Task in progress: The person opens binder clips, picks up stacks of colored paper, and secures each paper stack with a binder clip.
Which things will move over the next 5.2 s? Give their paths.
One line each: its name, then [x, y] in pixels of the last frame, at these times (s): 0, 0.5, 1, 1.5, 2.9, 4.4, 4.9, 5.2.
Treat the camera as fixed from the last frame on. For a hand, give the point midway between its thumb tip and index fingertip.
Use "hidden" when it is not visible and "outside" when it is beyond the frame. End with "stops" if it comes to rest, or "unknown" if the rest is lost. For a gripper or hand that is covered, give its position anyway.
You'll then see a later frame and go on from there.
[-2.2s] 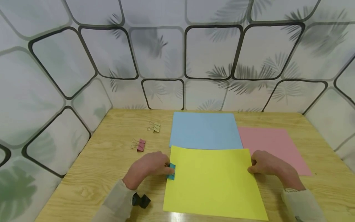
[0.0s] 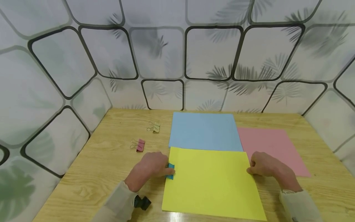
pink binder clip: [141, 146] [141, 146] [141, 146] [141, 146] [141, 146] [141, 146] [140, 149] [143, 154]
left hand: [167, 171] [166, 172] [167, 171] [166, 164] [158, 161] [139, 142] [136, 148] [140, 150]
right hand: [251, 170] [251, 170] [252, 168] [239, 150] [212, 130] unknown

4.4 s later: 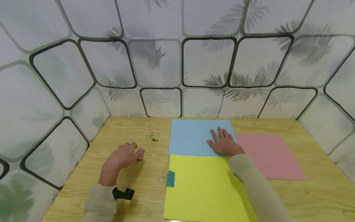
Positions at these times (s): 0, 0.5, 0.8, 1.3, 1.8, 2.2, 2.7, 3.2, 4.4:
pink binder clip: [141, 154] [140, 156] [144, 162] [154, 151] [139, 121] [138, 111] [132, 112] [131, 113] [137, 114]
left hand: [139, 150] [136, 155] [140, 157] [146, 151] [136, 127] [136, 117] [133, 120] [134, 122] [140, 123]

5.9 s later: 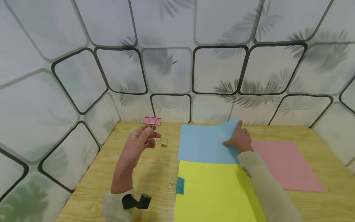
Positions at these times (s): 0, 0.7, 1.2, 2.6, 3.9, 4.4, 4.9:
blue paper stack: [212, 144] [212, 143] [212, 140] [219, 130] [226, 133] [227, 134] [224, 136]
right hand: [232, 132] [240, 131] [239, 128] [251, 126] [263, 125] stops

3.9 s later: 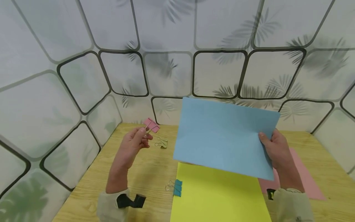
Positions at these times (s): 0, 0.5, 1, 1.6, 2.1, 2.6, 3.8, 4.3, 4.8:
pink binder clip: [151, 125] [152, 126] [152, 124] [156, 128] [159, 130] [162, 132] [165, 135] [169, 137] [168, 131]
left hand: [147, 130] [147, 129] [148, 129] [150, 130] [152, 131] [154, 133] [159, 135] [163, 135] [158, 130]

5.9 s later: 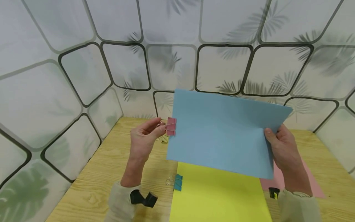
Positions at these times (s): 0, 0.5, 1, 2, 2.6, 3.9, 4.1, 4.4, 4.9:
pink binder clip: [171, 126] [173, 127] [174, 128] [174, 127] [173, 128] [180, 133] stops
blue paper stack: [225, 132] [223, 132] [223, 133] [225, 135] [222, 135] [220, 134] [220, 135] [220, 136] [219, 138]
left hand: [162, 124] [163, 124] [164, 124] [164, 125] [165, 125] [176, 132] [176, 132] stops
right hand: [264, 122] [262, 122] [262, 122] [265, 122] [262, 123] [259, 133] [258, 134] [257, 134] [255, 137]

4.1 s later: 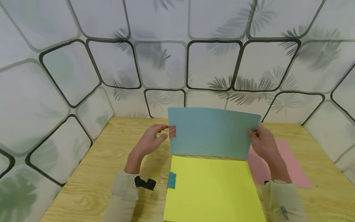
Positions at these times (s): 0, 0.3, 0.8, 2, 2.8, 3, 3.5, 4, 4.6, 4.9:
blue paper stack: [212, 132] [212, 133] [211, 135] [208, 138] stops
left hand: [168, 130] [170, 131] [170, 132] [171, 136] [171, 136] [172, 137] [175, 137] [173, 137] stops
right hand: [249, 129] [248, 130] [246, 132] [238, 137] [239, 141] stops

